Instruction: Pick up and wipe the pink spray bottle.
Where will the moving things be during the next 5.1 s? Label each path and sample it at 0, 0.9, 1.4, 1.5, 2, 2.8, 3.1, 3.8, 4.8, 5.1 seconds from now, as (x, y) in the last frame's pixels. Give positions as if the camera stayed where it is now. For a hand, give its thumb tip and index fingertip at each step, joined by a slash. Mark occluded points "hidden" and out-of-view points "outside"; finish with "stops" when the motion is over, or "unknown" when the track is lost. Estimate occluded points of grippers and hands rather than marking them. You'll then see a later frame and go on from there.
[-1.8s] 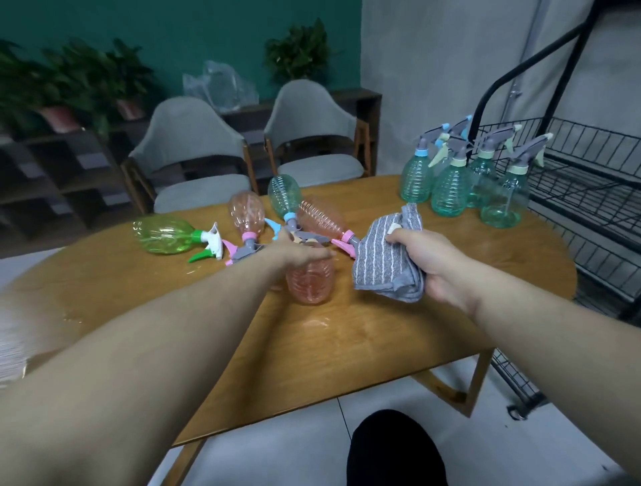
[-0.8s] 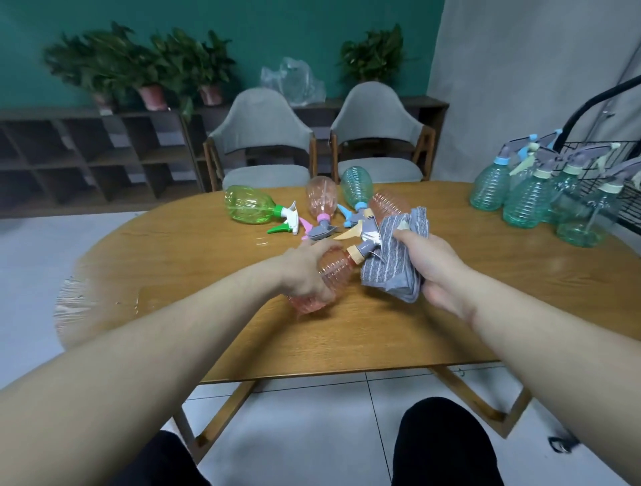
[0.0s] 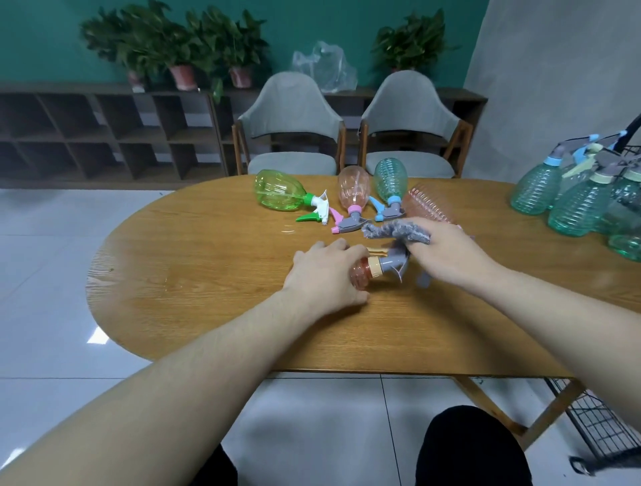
pink spray bottle with yellow trigger: (356, 274) (355, 267) (355, 264) (356, 262) (352, 259) (328, 261) (328, 268) stops
grey striped cloth: (401, 235) (382, 263) (397, 252) (399, 245) (402, 235) (401, 244) (392, 235) (362, 243) (385, 241) (345, 221)
left hand: (369, 295)/(364, 253) (370, 281)/(354, 251) (371, 281)/(353, 247) (370, 280)/(351, 246) (367, 275)/(347, 244) (360, 232)/(330, 230) (341, 230)/(344, 244) (319, 235)/(342, 251) (321, 239)/(337, 251) (322, 237)/(336, 246)
right hand: (408, 240)/(386, 238) (391, 282)/(359, 239) (417, 258)/(380, 242) (416, 250)/(398, 257) (404, 238)/(395, 234) (402, 242)/(392, 235) (392, 228)/(384, 227) (362, 232)/(349, 233) (382, 219)/(377, 220) (345, 229)/(329, 212)

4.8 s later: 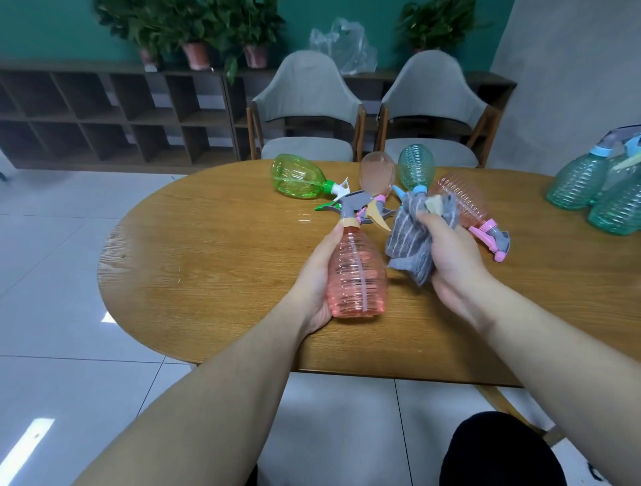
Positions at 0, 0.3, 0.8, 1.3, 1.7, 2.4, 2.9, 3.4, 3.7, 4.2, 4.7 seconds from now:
pink spray bottle with yellow trigger: (356, 269) (355, 268) (351, 270) (351, 266) (356, 274) (351, 265) (342, 269) (338, 252) (342, 252) (339, 260) (340, 250)
grey striped cloth: (418, 235) (374, 211) (385, 248) (406, 202) (344, 209) (347, 211) (333, 232) (339, 264) (349, 252) (344, 239) (350, 273)
left hand: (347, 231)/(363, 244) (348, 229)/(362, 238) (341, 226)/(366, 242) (342, 233)/(359, 244) (342, 227)/(358, 235) (324, 239)/(354, 242) (315, 222)/(353, 230) (317, 221)/(356, 233) (330, 225)/(356, 228) (326, 234)/(356, 234) (323, 221)/(361, 235)
right hand: (415, 211)/(410, 211) (374, 220)/(357, 201) (397, 255)/(357, 230) (407, 179)/(394, 193) (334, 212)/(339, 192) (343, 211)/(337, 236) (326, 223)/(326, 199) (337, 284)/(329, 238) (345, 251)/(341, 212) (343, 230)/(339, 205) (343, 287)/(335, 246)

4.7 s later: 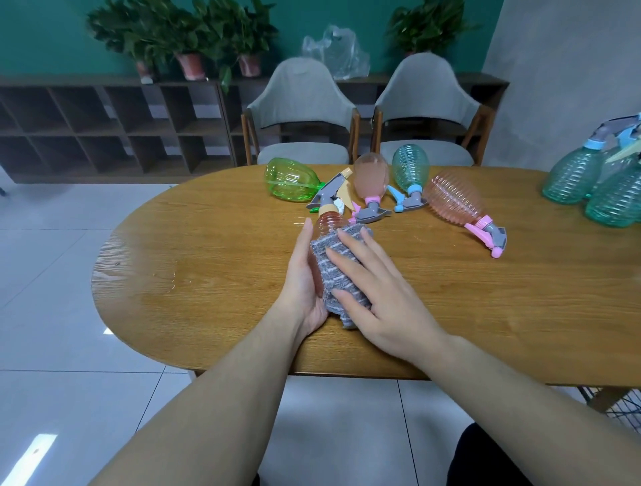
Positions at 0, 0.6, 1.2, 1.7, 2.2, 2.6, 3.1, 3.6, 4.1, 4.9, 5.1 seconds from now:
pink spray bottle with yellow trigger: (334, 251) (330, 261) (327, 247) (328, 259) (330, 245) (331, 241) (333, 256) (322, 245) (329, 240) (331, 250) (328, 248)
grey striped cloth: (343, 273) (326, 227) (333, 270) (323, 235) (322, 250) (335, 266) (325, 234) (318, 250) (330, 263) (324, 249) (322, 260)
left hand: (315, 221)/(355, 235) (315, 226)/(345, 225) (306, 221)/(350, 232) (319, 227)/(346, 224) (319, 233)/(347, 230) (311, 224)/(350, 232) (321, 227)/(350, 227) (314, 235)/(338, 226) (316, 223)/(346, 230) (319, 236)/(345, 232) (306, 223)/(351, 232)
right hand: (337, 286)/(327, 246) (328, 212)/(323, 191) (332, 278)/(320, 240) (322, 223)/(322, 195) (324, 243)/(315, 214) (330, 269)/(319, 232) (326, 215)/(319, 195) (316, 251)/(305, 222) (335, 252)/(321, 223) (324, 247)/(315, 221) (321, 267)/(303, 239)

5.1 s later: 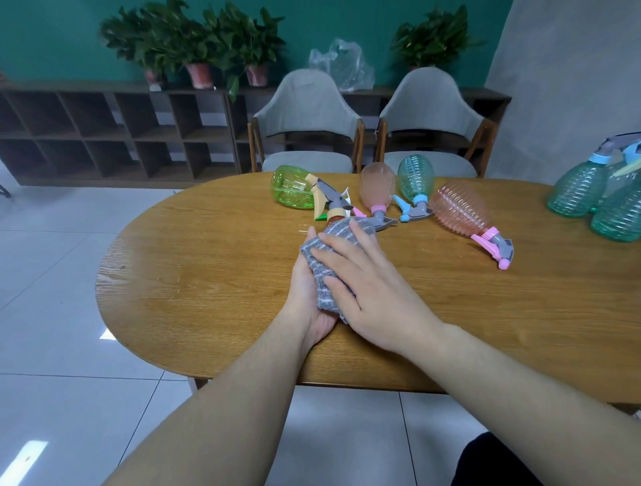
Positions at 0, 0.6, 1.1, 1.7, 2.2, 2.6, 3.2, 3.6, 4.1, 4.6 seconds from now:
pink spray bottle with yellow trigger: (337, 256) (338, 260) (334, 272) (336, 251) (348, 265) (334, 267) (339, 259) (340, 266) (334, 262) (389, 216)
grey striped cloth: (332, 268) (337, 249) (332, 248) (342, 271) (347, 226) (332, 254) (343, 259) (336, 231) (336, 271) (422, 207)
left hand: (315, 231)/(359, 240) (333, 239)/(360, 237) (323, 237)/(353, 235) (323, 227)/(362, 243) (333, 237)/(361, 239) (329, 242)/(357, 238) (333, 238)/(359, 240) (329, 237)/(356, 237) (315, 228)/(356, 237) (363, 192)/(416, 204)
right hand: (330, 275)/(312, 247) (342, 231)/(329, 209) (331, 243)/(323, 215) (338, 285)/(321, 262) (356, 200)/(344, 186) (335, 246)/(322, 220) (350, 248)/(335, 221) (339, 217)/(333, 193) (332, 279)/(321, 242) (450, 199)/(424, 177)

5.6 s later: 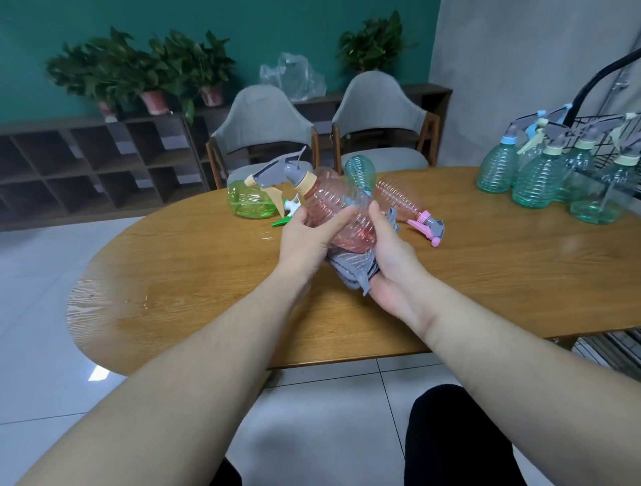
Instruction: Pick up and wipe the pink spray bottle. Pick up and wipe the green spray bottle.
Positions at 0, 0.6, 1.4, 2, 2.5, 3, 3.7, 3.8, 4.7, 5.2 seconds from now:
pink spray bottle with yellow trigger: (333, 208) (395, 192) (548, 196) (575, 193) (577, 204) stops
green spray bottle with white nozzle: (255, 200) (255, 200) (255, 200) (255, 200) (255, 200) (255, 200) (254, 201) (255, 202) (294, 236) (318, 270)
grey striped cloth: (361, 261) (442, 226) (612, 234) (606, 234) (553, 217) (425, 220) (345, 221) (343, 222) (361, 217) (344, 211)
left hand: (352, 218)/(338, 207) (433, 193)/(401, 181) (594, 201)/(549, 176) (610, 209)/(584, 188) (521, 189)/(528, 196) (372, 201)/(372, 205) (263, 218)/(287, 186) (262, 217)/(286, 186) (297, 250)/(300, 206) (328, 286)/(323, 241)
right hand: (364, 205)/(349, 219) (440, 202)/(432, 196) (630, 218)/(624, 213) (618, 222)/(614, 218) (558, 204)/(560, 200) (425, 203)/(420, 201) (346, 208)/(345, 207) (345, 209)/(345, 207) (360, 200)/(354, 201) (337, 209)/(331, 223)

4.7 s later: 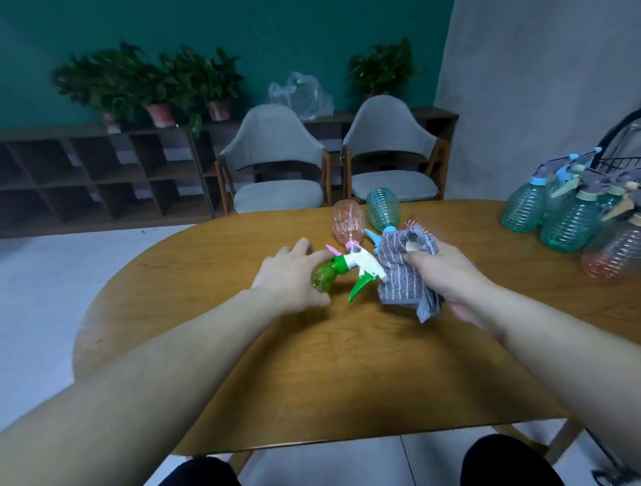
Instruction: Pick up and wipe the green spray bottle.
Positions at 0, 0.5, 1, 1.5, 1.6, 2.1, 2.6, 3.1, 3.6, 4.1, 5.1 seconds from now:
green spray bottle with white nozzle: (320, 277) (349, 318) (342, 323) (341, 323) (340, 322) (342, 317) (324, 315) (352, 316) (352, 314) (354, 331) (357, 316)
grey striped cloth: (408, 271) (395, 269) (402, 311) (399, 314) (395, 306) (403, 288) (426, 278) (406, 280) (375, 261) (321, 260) (334, 242)
left hand: (331, 299)/(333, 249) (370, 346)/(360, 290) (373, 330)/(359, 287) (372, 326)/(361, 285) (372, 324)/(360, 283) (373, 318)/(359, 281) (367, 295)/(344, 278) (358, 290)/(366, 295) (341, 292)/(351, 289) (331, 284)/(347, 282) (341, 286)/(352, 291)
right hand: (406, 252)/(400, 253) (386, 265)/(379, 280) (421, 331)/(379, 288) (416, 337)/(378, 292) (406, 324)/(379, 280) (394, 266)/(409, 284) (437, 263)/(424, 265) (408, 257)/(401, 263) (375, 236)/(368, 256) (314, 276)/(304, 246) (335, 222)/(317, 241)

